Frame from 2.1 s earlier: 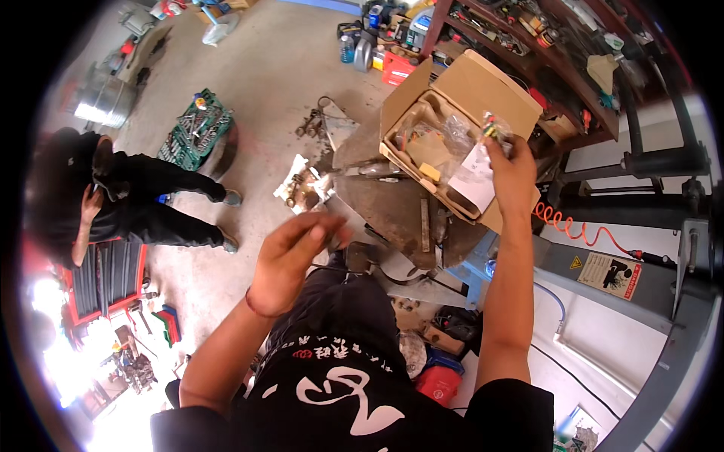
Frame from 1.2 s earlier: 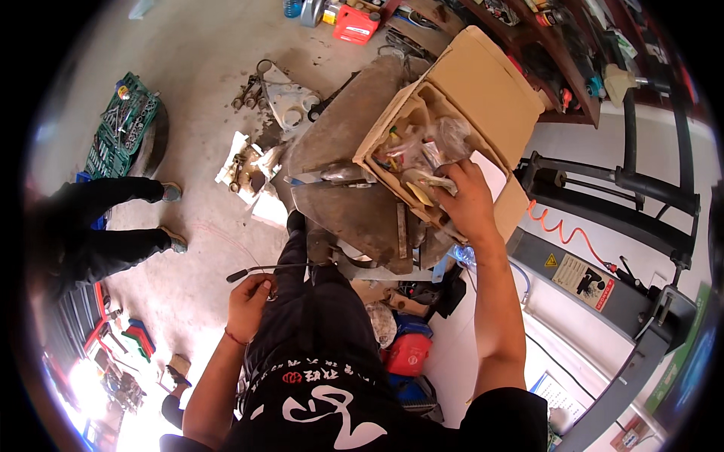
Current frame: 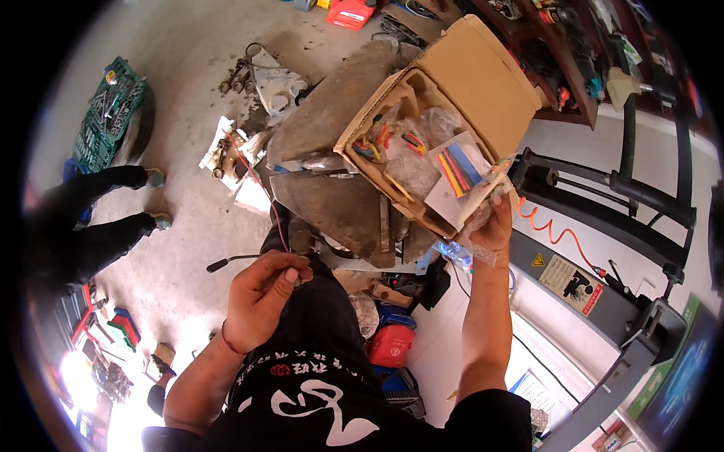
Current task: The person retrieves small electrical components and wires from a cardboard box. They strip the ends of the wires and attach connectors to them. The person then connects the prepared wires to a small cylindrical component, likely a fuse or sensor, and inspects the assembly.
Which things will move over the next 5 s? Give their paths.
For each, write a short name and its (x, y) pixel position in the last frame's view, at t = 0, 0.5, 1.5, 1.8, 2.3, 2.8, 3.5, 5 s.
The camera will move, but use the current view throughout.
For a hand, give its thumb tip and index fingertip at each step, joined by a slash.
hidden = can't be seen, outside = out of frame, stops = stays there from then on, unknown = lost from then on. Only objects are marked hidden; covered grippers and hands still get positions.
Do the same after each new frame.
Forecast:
small metal component with red wire: (301, 275) (283, 272) (307, 284) (289, 284) (290, 291) (307, 273) (309, 263) (334, 296)
clear bag of coloured heat-shrink tubes: (460, 169) (430, 149) (412, 128) (484, 150) (440, 141) (414, 142) hidden (461, 183)
left hand: (294, 273)/(304, 265) (276, 270)/(285, 265) (301, 287)/(308, 278) (282, 280)/(291, 273) (282, 284)/(290, 279) (285, 260)/(297, 250) (281, 250)/(296, 228) (324, 286)/(330, 271)
right hand: (497, 198)/(490, 170) (464, 166)/(463, 146) (423, 149)/(432, 141) (498, 150)/(503, 144) (452, 137)/(460, 131) (434, 145)/(443, 136) (398, 150)/(399, 137) (452, 197)/(450, 180)

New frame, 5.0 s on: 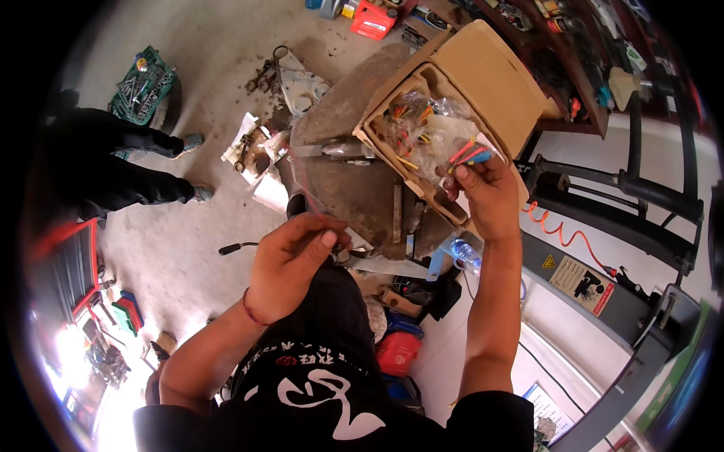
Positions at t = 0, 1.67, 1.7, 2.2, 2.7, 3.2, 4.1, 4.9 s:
small metal component with red wire: (340, 251) (275, 288) (273, 283) (306, 258) (368, 207) (440, 151) hidden (452, 421)
clear bag of coloured heat-shrink tubes: (467, 156) (421, 140) (422, 144) (467, 172) (453, 246) (508, 272) (488, 399) (480, 388)
left hand: (332, 238)/(340, 228) (269, 277)/(277, 273) (268, 275)/(276, 271) (302, 252)/(308, 244) (377, 246)/(377, 221) (438, 173)/(427, 165) (461, 446)/(453, 415) (485, 421)/(485, 395)
right hand: (458, 167)/(457, 155) (429, 137)/(437, 131) (426, 142)/(436, 137) (479, 177)/(483, 150) (448, 265)/(462, 231) (501, 294)/(528, 253) (495, 430)/(531, 373) (500, 405)/(511, 375)

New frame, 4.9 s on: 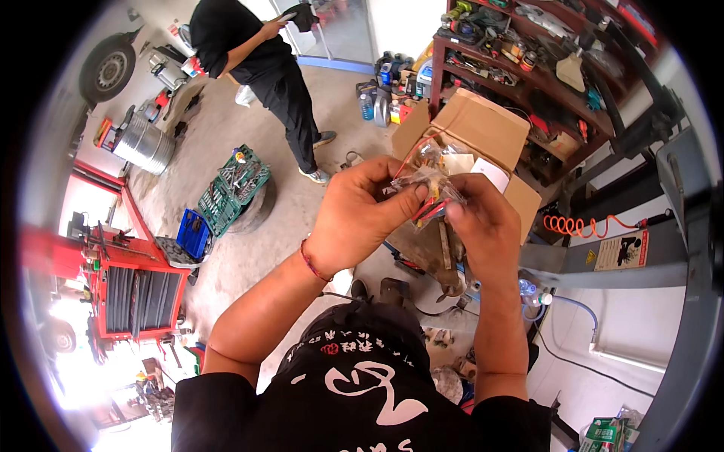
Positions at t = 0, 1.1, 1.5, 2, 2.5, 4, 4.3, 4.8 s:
small metal component with red wire: (396, 184) (445, 175) (440, 181) (436, 196) (435, 193) (453, 199) (455, 192) (453, 204)
clear bag of coloured heat-shrink tubes: (431, 200) (470, 200) (472, 205) (465, 208) (465, 205) (470, 225) stops
left hand: (423, 192)/(420, 183) (455, 186)/(455, 177) (456, 183)/(458, 176) (446, 207)/(446, 194) (449, 205)/(444, 195) (462, 226)/(458, 214) stops
right hand: (448, 205)/(449, 189) (480, 183)/(478, 175) (478, 204)/(488, 168) (467, 212)/(478, 177) (474, 207)/(488, 179) (465, 235)/(485, 196) (473, 235)/(495, 212) (470, 235)/(488, 212)

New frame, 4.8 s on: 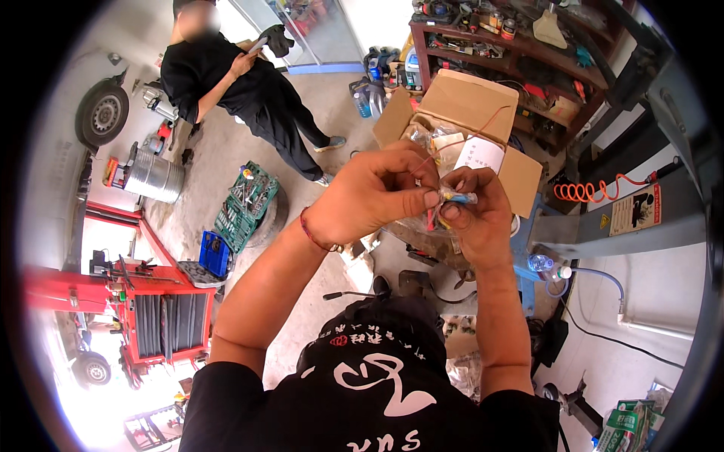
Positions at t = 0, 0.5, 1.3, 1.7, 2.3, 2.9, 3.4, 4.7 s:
small metal component with red wire: (416, 183) (402, 166) (345, 178) (323, 184) (271, 247) (214, 377) (182, 404) (184, 385)
clear bag of coloured heat-shrink tubes: (446, 203) (438, 196) (432, 193) (460, 139) (433, 153) stops
short red heat-shrink tube: hidden hidden (422, 205) (344, 177) (290, 226) (175, 322) (165, 384) (173, 379)
left hand: (433, 203)/(426, 194) (419, 174)/(419, 169) (407, 186)/(411, 173) (331, 172)/(335, 173) (267, 232)/(282, 227) (213, 380)/(219, 373) (177, 403)/(175, 391) (180, 384)/(185, 377)
right hand: (443, 213)/(462, 186) (438, 205)/(456, 188) (435, 189)/(439, 167) (463, 129)/(467, 121) (302, 232)/(301, 219) (170, 319)/(175, 317) (163, 385)/(164, 381) (163, 375)/(167, 374)

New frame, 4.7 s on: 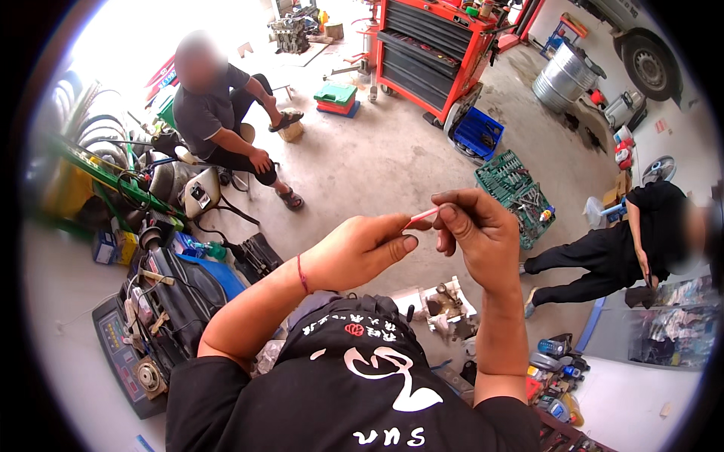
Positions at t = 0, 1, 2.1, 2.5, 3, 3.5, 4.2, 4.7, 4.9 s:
small metal component with red wire: (405, 229) (290, 172) (231, 146) (231, 154) (257, 170) (374, 310) (450, 387) (466, 382) (465, 384)
short red heat-shrink tube: (424, 215) (303, 153) (243, 142) (243, 152) (308, 156) (529, 393) hidden hidden hidden
left hand: (415, 242)/(417, 235) (281, 151)/(306, 161) (214, 145)/(237, 142) (215, 155)/(233, 152) (243, 170)/(261, 165) (372, 314)/(380, 309) (448, 387)/(452, 387) (461, 385)/(465, 385) (462, 386)/(465, 386)
right hand: (445, 210)/(437, 201) (303, 139)/(308, 142) (239, 144)/(245, 141) (243, 149)/(246, 145) (308, 160)/(314, 146) (526, 394)/(531, 385) outside outside outside

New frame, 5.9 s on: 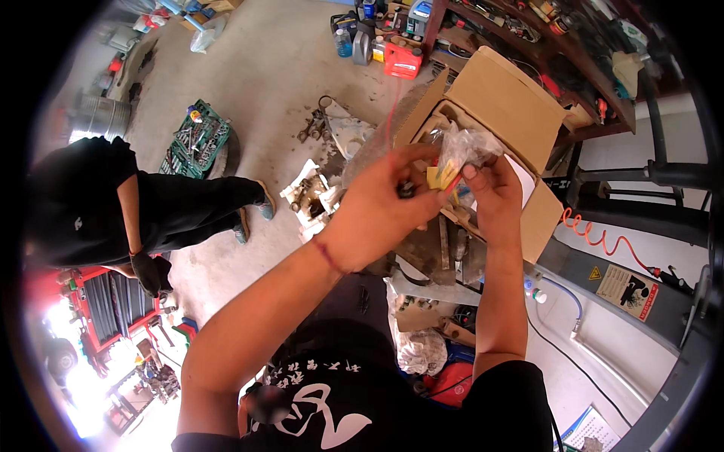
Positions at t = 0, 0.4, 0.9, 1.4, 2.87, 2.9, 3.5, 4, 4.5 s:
small metal component with red wire: (406, 188) (408, 161) (421, 187) (396, 172) (394, 212) (390, 212) (377, 211) stops
clear bag of coloured heat-shrink tubes: (457, 162) (462, 162) (469, 167) (454, 191) (418, 215) (415, 209) (398, 201) (407, 205) (407, 208)
left hand: (445, 195)/(440, 166) (441, 157)/(435, 161) (440, 168)/(435, 165) (427, 178)/(423, 172) (409, 218)/(406, 214) (408, 217)/(405, 213) (396, 216)/(395, 200) (401, 214)/(401, 199) (396, 219)/(399, 202)
right hand: (467, 165)/(468, 158) (473, 155)/(478, 147) (472, 163)/(475, 139) (474, 178)/(468, 172) (427, 228)/(432, 218) (429, 224)/(434, 215) (430, 209)/(429, 198) (440, 227)/(438, 216) (428, 227)/(430, 212)

